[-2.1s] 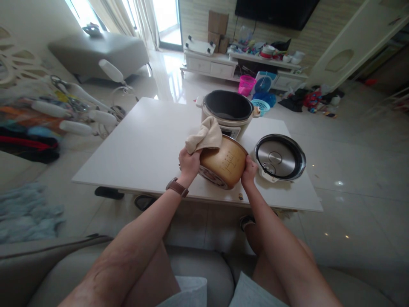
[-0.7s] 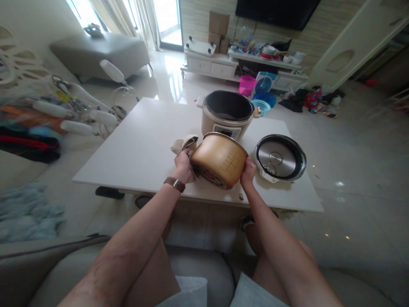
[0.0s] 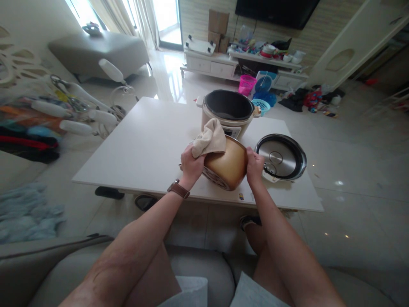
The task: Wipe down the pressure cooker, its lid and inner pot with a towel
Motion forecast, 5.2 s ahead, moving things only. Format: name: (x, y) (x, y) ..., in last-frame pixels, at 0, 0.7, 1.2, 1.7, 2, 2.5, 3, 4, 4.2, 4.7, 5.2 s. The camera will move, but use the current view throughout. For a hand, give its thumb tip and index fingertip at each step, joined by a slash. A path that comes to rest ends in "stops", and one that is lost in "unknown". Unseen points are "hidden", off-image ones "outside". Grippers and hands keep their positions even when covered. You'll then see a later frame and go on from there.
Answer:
beige printed towel: (208, 140) (213, 140) (197, 141) (197, 141) (197, 141) (208, 138) (214, 142) (212, 140) (205, 137) (196, 139) (218, 146)
left hand: (207, 150)/(206, 144) (209, 150)/(209, 143) (200, 147)/(199, 145) (200, 147)/(198, 144) (200, 147)/(198, 143) (206, 149)/(205, 145) (212, 153)/(211, 143) (207, 152)/(207, 144) (203, 147)/(202, 144) (197, 145)/(196, 142) (214, 158)/(217, 148)

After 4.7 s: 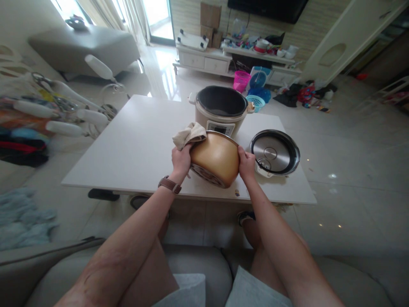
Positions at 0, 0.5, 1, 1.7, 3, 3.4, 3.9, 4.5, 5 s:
beige printed towel: (189, 136) (211, 142) (185, 137) (187, 137) (187, 137) (187, 137) (193, 135) (206, 138) (202, 135)
left hand: (191, 143)/(190, 140) (208, 155)/(210, 145) (187, 142)/(187, 139) (188, 143)/(188, 140) (188, 143)/(187, 139) (189, 143)/(188, 140) (193, 142)/(192, 142) (206, 150)/(205, 139) (199, 146)/(199, 143)

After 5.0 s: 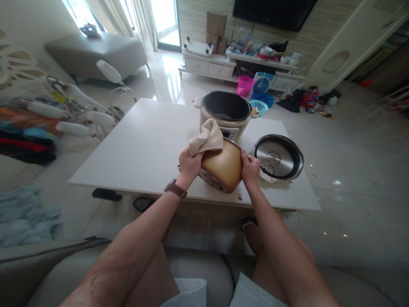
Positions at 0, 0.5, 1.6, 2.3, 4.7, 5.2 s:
beige printed towel: (206, 139) (193, 142) (199, 138) (187, 144) (195, 142) (213, 144)
left hand: (204, 149)/(203, 146) (196, 148)/(195, 146) (199, 146)/(199, 144) (192, 148)/(191, 147) (198, 147)/(198, 146) (215, 157)/(214, 149)
right hand: (242, 148)/(247, 165) (242, 149)/(249, 165) (246, 154)/(247, 167) (246, 153)/(242, 163) (252, 147)/(253, 162) (252, 148)/(250, 162)

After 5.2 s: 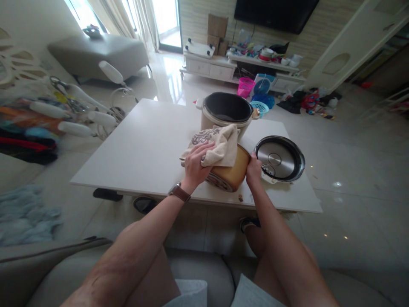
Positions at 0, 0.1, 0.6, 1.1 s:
beige printed towel: (215, 145) (217, 145) (192, 145) (205, 139)
left hand: (217, 158)/(216, 149) (216, 157)/(217, 149) (197, 149)/(196, 148) (204, 147)/(204, 144)
right hand: (254, 149)/(251, 163) (255, 152)/(251, 163) (257, 152)/(250, 162) (244, 151)/(251, 165)

